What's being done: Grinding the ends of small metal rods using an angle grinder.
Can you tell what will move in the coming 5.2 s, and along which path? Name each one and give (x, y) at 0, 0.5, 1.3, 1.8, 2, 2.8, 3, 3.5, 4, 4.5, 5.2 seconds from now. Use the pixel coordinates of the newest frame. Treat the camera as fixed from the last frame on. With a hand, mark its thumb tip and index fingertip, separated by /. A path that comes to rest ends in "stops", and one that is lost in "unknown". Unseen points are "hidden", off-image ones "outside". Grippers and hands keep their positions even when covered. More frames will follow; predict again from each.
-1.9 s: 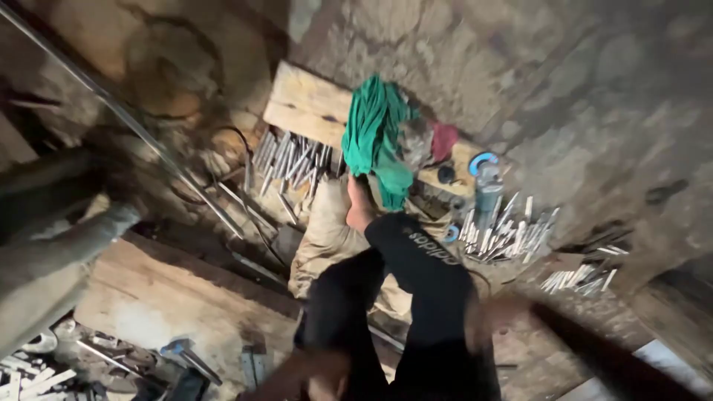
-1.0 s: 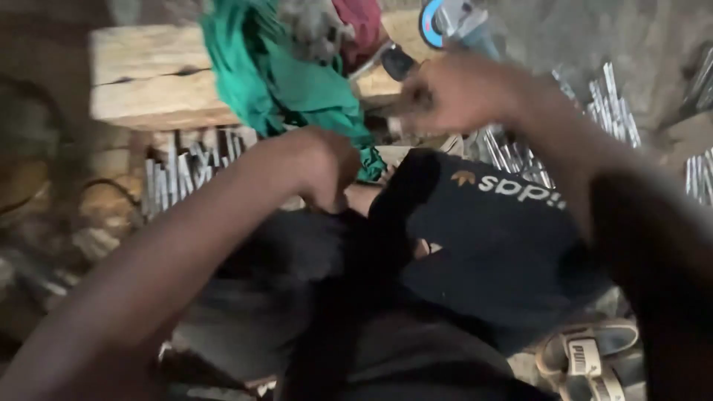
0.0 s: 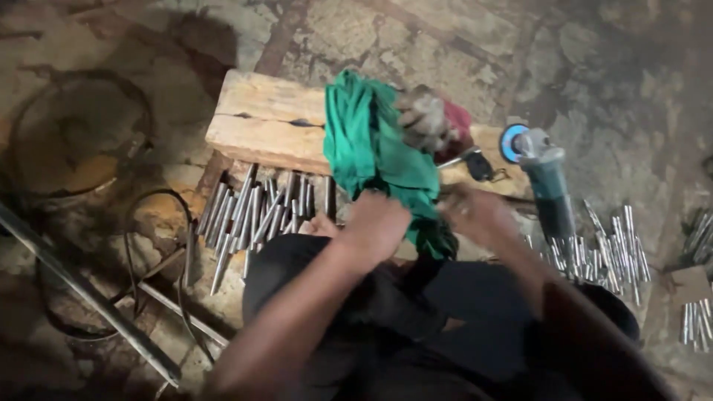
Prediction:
green T-shirt: (377, 145) (381, 131) (366, 143) (377, 139) (386, 142) (361, 157) (358, 152) (358, 150) (356, 147) (356, 163) (351, 153)
grey work glove with pink cuff: (435, 120) (486, 100) (505, 124) (459, 141) (503, 184) stops
left hand: (401, 243)/(394, 233) (390, 197)/(398, 178) (367, 188)/(377, 171) (335, 156)/(337, 136) (339, 153)/(342, 135) (330, 208)/(320, 205) (327, 209)/(318, 207) (326, 207)/(317, 203) (324, 205)/(313, 199) (325, 207)/(315, 199) (328, 198)/(317, 194)
right hand: (440, 213)/(446, 195) (531, 100)/(541, 66) (508, 137)/(514, 116) (429, 188)/(444, 156) (389, 222)/(415, 170) (460, 166)/(458, 155) (459, 171)/(451, 158) (461, 169)/(460, 154) (458, 179)/(440, 163) (426, 326)/(406, 301) (401, 331)/(387, 323)

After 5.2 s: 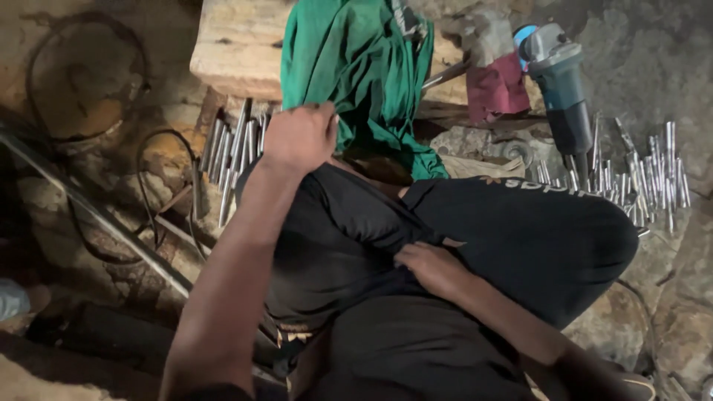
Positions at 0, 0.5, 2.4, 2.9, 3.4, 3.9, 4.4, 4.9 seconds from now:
green T-shirt: (356, 69) (365, 81) (482, 103) (399, 267) (383, 260) (360, 238) (395, 242) (411, 244)
left hand: (335, 121)/(324, 117) outside/(294, 6) (334, 55)/(340, 57) (189, 324)/(202, 317) (239, 362)/(244, 355) (468, 336)/(477, 319) (522, 388)/(543, 386) (392, 193)/(386, 168)
right hand: (414, 267)/(400, 259) (397, 167)/(417, 132) unknown

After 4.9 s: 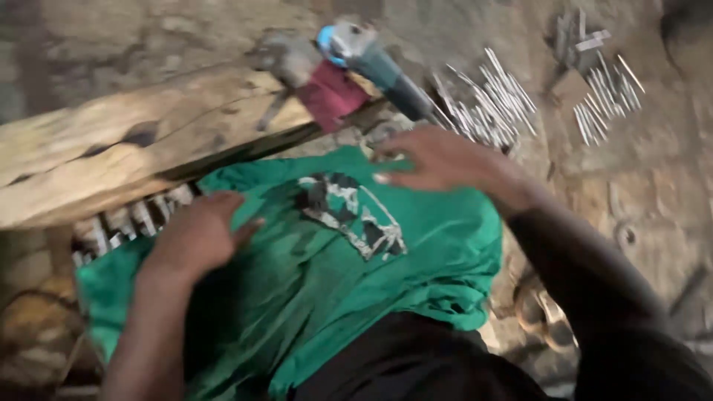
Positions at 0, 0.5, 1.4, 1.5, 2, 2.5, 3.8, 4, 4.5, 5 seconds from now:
green T-shirt: (317, 262) (343, 257) (313, 281) (313, 282) (329, 266) (306, 270) (305, 281) stops
grey work glove with pink cuff: (312, 78) (312, 78) (312, 78) (312, 78) (312, 78) (310, 109) (230, 144) (233, 144) (228, 143) (236, 145)
left hand: (267, 229)/(251, 204) (222, 236)/(218, 238) (107, 273)/(98, 279) (95, 249)/(80, 251) (283, 239)/(285, 235) (289, 217)/(280, 214) (249, 187)/(224, 134) (242, 178)/(218, 137) (226, 175)/(222, 155) (232, 168)/(223, 154)
right hand: (390, 179)/(384, 158) (391, 189)/(400, 181) (329, 206)/(319, 201) (326, 206)/(325, 202) (339, 200)/(343, 196) (327, 124)/(333, 115) (272, 180)/(273, 154) (279, 169)/(280, 158) (270, 160)/(276, 155) (271, 181)/(272, 153)

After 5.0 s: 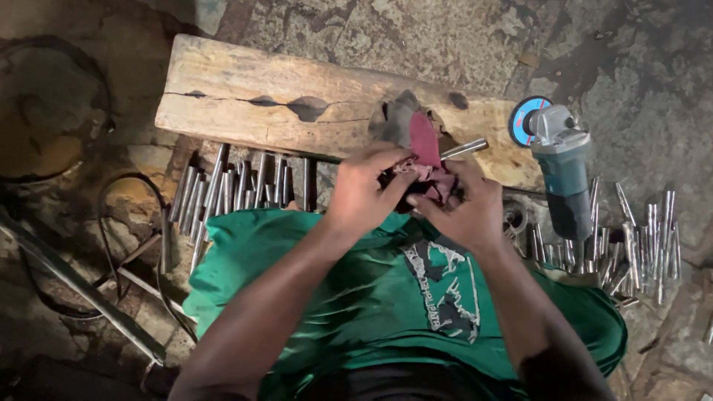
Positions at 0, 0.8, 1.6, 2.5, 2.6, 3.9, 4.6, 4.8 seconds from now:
grey work glove with pink cuff: (414, 143) (415, 147) (417, 145) (395, 136) (400, 136) (394, 142) (361, 151) (358, 144)
left hand: (403, 170)/(406, 152) (397, 181)/(409, 153) (403, 203)/(402, 199) (370, 181)/(370, 166) (374, 186)/(374, 177) (368, 181)/(371, 171) (340, 186)/(345, 171) (363, 167)/(370, 159)
right hand: (421, 195)/(440, 169) (445, 185)/(453, 166) (450, 174)/(448, 177) (419, 188)/(423, 179) (425, 180)/(429, 174) (393, 212)/(394, 203) (368, 238)/(369, 231) (369, 232)/(373, 216)

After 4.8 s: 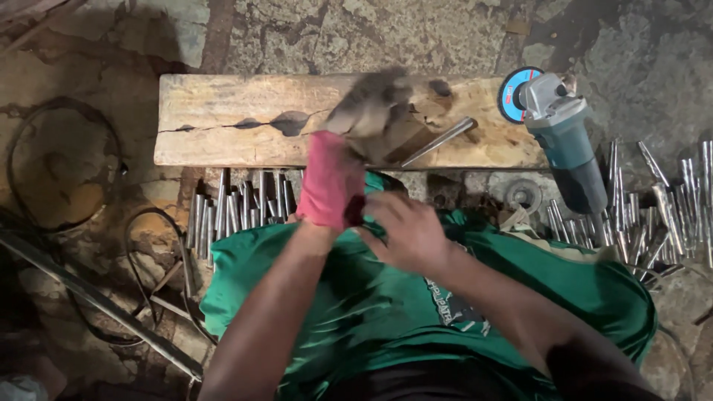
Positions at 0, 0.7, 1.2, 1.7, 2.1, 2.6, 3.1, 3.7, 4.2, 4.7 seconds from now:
grey work glove with pink cuff: (351, 145) (346, 157) (386, 173) (357, 186) (353, 176) (369, 193) (347, 226) (344, 184) (348, 209) (511, 225)
teal angle grinder with blue disc: (564, 139) (564, 139) (564, 139) (564, 139) (564, 139) (564, 139) (564, 139) (564, 139) (579, 100) (694, 161)
left hand: (355, 168)/(362, 159) (349, 171)/(353, 159) (348, 190)/(354, 176) (368, 192)/(379, 167) (397, 166)/(413, 120) (366, 196)/(402, 172) (306, 199)/(399, 135) (385, 139)/(391, 121) (408, 161)/(408, 143) (587, 232)/(570, 185)
right hand: (362, 234)/(363, 218) (360, 254)/(365, 250) (368, 245)/(379, 227) (349, 265)/(361, 255) (344, 277)/(354, 273) (367, 289)/(367, 283) (339, 321)/(343, 318) (591, 112)/(618, 88) (543, 118)/(581, 82) (656, 152)/(632, 113)

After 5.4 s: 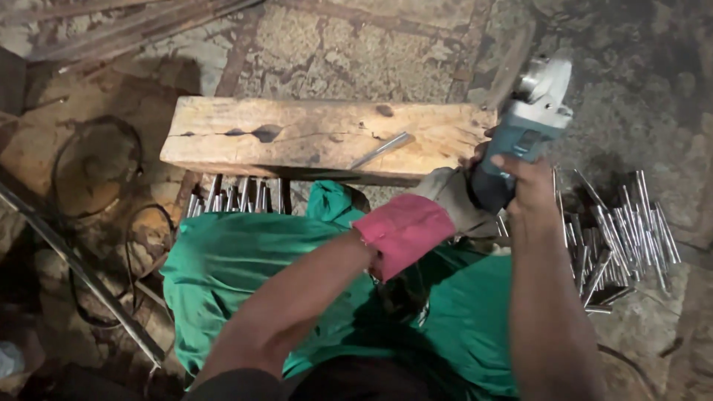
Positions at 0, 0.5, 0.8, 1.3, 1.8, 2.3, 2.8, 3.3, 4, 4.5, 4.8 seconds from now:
grey work glove with pink cuff: (429, 217) (322, 165) (334, 174) (331, 203) (333, 202) (334, 198) (335, 198) (335, 200) (331, 215) (326, 211) (330, 224)
teal angle grinder with blue disc: (521, 131) (512, 113) (491, 116) (460, 128) (447, 139) (420, 159) (447, 132) (434, 143) (418, 160) (443, 138) (441, 134)
short steel rod: (380, 150) (378, 138) (388, 143) (382, 157) (388, 156) (375, 163) (387, 157) (386, 163) (383, 183) (388, 168) (390, 173)
left hand: (478, 214)/(465, 197) (360, 156)/(353, 131) (361, 158)/(358, 142) (356, 178)/(354, 186) (361, 180)/(356, 186) (362, 176)/(359, 184) (358, 182)/(361, 184) (352, 198)/(362, 192) (347, 218)/(354, 218) (352, 206)/(365, 200) (365, 201)/(361, 203)
right hand: (503, 160)/(493, 131) (498, 147)/(528, 130) (487, 156)/(514, 138) (466, 168)/(493, 143) (454, 177)/(476, 152) (435, 194)/(453, 158) (455, 172)/(479, 149) (442, 185)/(464, 156) (432, 194)/(449, 159) (451, 178)/(474, 144) (448, 172)/(469, 146)

